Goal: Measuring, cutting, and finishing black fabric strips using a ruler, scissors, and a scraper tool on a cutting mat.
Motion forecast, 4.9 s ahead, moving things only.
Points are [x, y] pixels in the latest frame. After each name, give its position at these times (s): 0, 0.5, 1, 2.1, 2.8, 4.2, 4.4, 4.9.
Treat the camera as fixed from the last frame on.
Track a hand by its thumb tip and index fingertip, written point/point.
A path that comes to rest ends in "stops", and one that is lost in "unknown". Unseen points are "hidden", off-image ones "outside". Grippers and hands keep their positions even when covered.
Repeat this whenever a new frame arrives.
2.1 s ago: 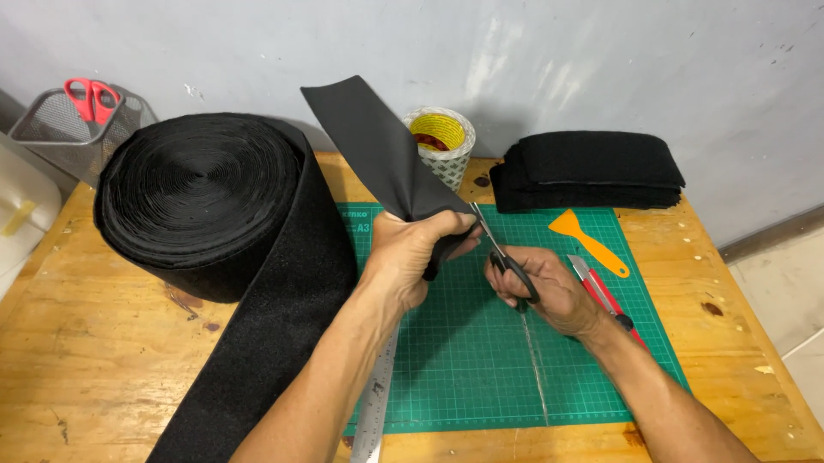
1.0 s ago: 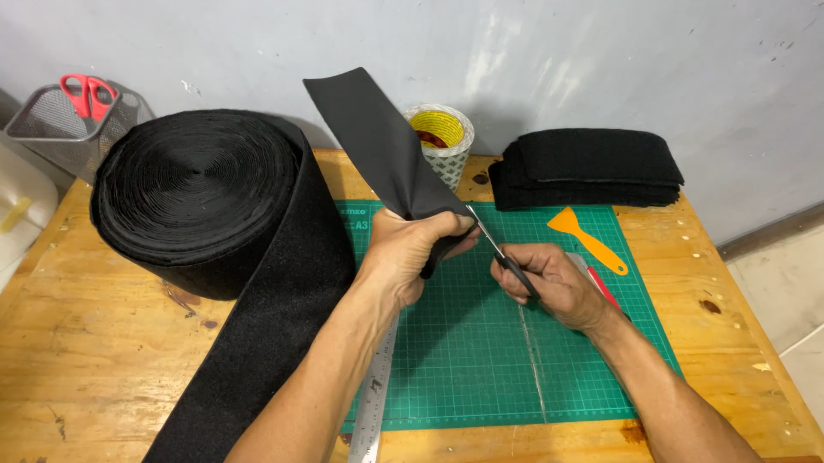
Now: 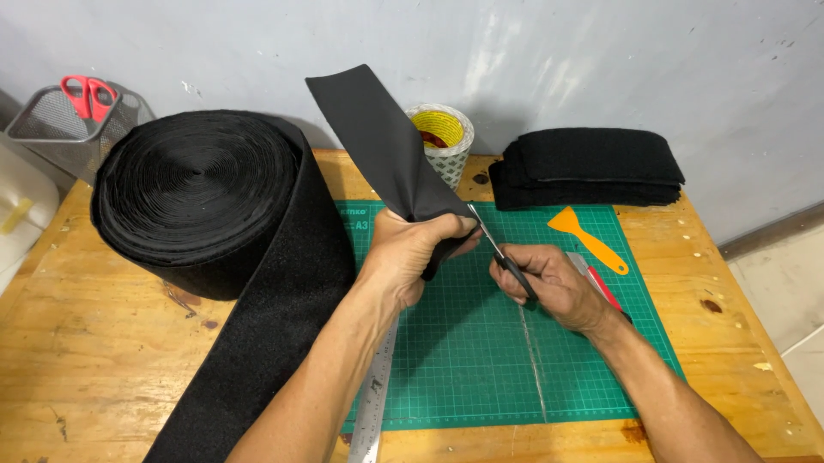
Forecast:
black fabric strip: [391, 159] [393, 157] [391, 156] [362, 170] [364, 175] [361, 171] stops
black-handled scissors: [502, 255] [502, 256] [501, 253] [489, 245] [482, 246] stops
left hand: [478, 227]/[461, 209] [476, 228]/[463, 207] [476, 225]/[462, 206] [472, 200]/[447, 194] [472, 203]/[448, 208] [464, 204]/[439, 199] stops
right hand: [491, 271]/[512, 295] [490, 272]/[511, 296] [490, 269]/[512, 296] [478, 258]/[477, 288] [470, 255]/[470, 286] [468, 259]/[479, 291] stops

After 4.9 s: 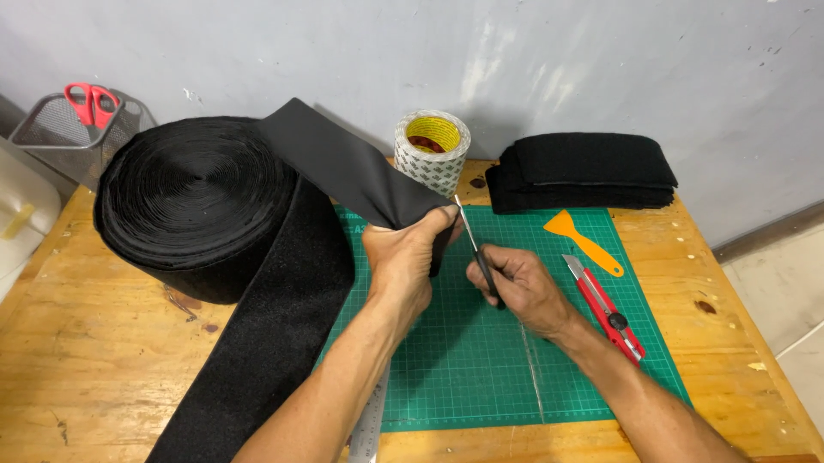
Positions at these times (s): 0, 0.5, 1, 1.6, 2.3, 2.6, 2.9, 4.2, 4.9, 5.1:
black fabric strip: [357, 175] [382, 179] [404, 195] [425, 205] [483, 282] [488, 329] [480, 328] [471, 297] [461, 302] [459, 300]
black-handled scissors: [478, 252] [547, 247] [533, 261] [537, 261] stops
orange plastic scraper: [582, 240] [582, 240] [582, 240] [582, 240] [582, 240] [582, 240] [582, 240] [561, 245] [455, 256] [513, 288]
steel ruler: [377, 396] [377, 396] [377, 396] [377, 396] [377, 396] [377, 396] [388, 334] [384, 342] stops
left hand: [456, 210]/[435, 203] [463, 198]/[438, 189] [479, 213]/[450, 202] [485, 211]/[457, 212] [403, 259]/[420, 254] [383, 278]/[422, 241] [346, 248]/[389, 215] [461, 311]/[455, 267] [435, 306]/[435, 263] [434, 307]/[433, 263]
right hand: [462, 267]/[478, 290] [557, 266]/[562, 248] [539, 284]/[551, 261] [510, 247]/[509, 245] [567, 341]/[556, 328] [554, 423]/[550, 416] [534, 419]/[544, 423] [570, 268]/[564, 271] [470, 274]/[471, 280] [544, 315]/[550, 321]

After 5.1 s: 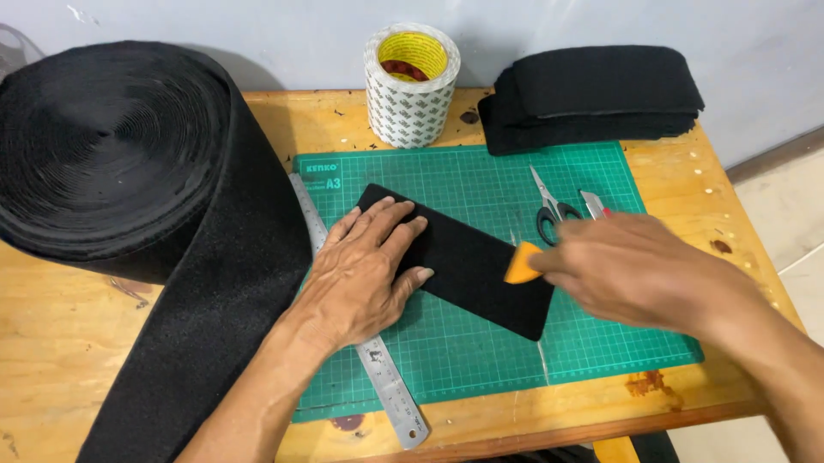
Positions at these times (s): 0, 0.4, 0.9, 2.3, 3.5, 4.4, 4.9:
black fabric strip: [455, 264] [455, 262] [452, 262] [430, 257] [445, 264] [474, 245] [435, 240]
orange plastic scraper: [528, 264] [524, 275] [505, 282] [446, 267] [472, 260] [610, 317] [520, 276]
left hand: [426, 274]/[423, 222] [409, 258]/[427, 222] [408, 260]/[426, 228] [405, 264]/[426, 228] [409, 266]/[429, 227] [449, 265]/[434, 246] [438, 215]/[404, 197]
right hand: [553, 277]/[560, 281] [560, 299]/[535, 290] [542, 298]/[542, 316] [470, 271]/[458, 280] [489, 273]/[474, 271] [625, 338]/[599, 297] [488, 310]/[516, 315]

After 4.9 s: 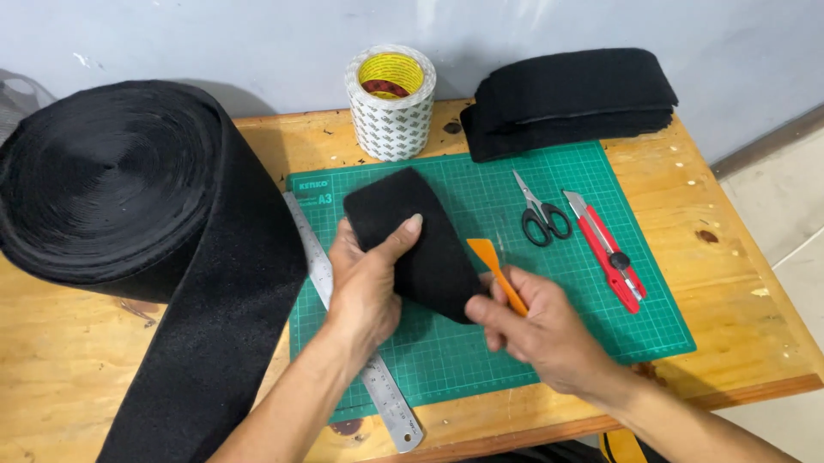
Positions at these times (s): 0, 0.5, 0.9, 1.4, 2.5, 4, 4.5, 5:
black fabric strip: [418, 244] [435, 252] [427, 264] [428, 263] [416, 272] [400, 242] [416, 259] [437, 264]
orange plastic scraper: [500, 274] [518, 227] [429, 218] [510, 281] [412, 255] [406, 276] [445, 268] [557, 319]
left hand: [418, 220]/[387, 206] [391, 236]/[315, 149] [377, 247]/[365, 222] stops
right hand: [474, 309]/[500, 312] [512, 266]/[522, 248] [435, 232]/[426, 219] [516, 286]/[535, 300] [424, 252]/[435, 259] [432, 286]/[429, 291] [460, 281]/[481, 289] [565, 326]/[570, 341]

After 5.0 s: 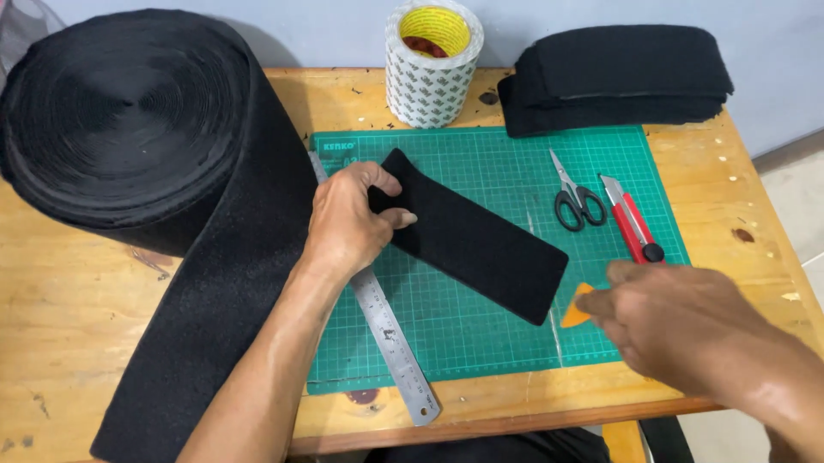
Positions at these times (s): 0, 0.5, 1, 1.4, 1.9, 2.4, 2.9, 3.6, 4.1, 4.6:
black fabric strip: [466, 239] [465, 243] [452, 229] [469, 232] [452, 182] [452, 196] [489, 155] [646, 104] [624, 141] [648, 96]
orange plastic scraper: [581, 306] [479, 217] [459, 232] [621, 294] [604, 282] [597, 271] stops
left hand: [411, 217]/[397, 193] [407, 220]/[400, 190] [415, 217]/[400, 196] [409, 207]/[396, 191] [375, 152]/[370, 126] [405, 203]/[405, 208] [395, 176]/[406, 183] [496, 128]/[488, 98] [472, 136]/[514, 114] [560, 100]/[545, 80]
right hand: [598, 314]/[599, 329] [503, 221]/[508, 229] [489, 237]/[485, 247] [646, 312]/[629, 294] [546, 238]/[566, 189] [571, 85]/[517, 113] [571, 161]/[589, 125] [745, 126]/[781, 157] [744, 143]/[763, 91] [743, 93]/[774, 87]

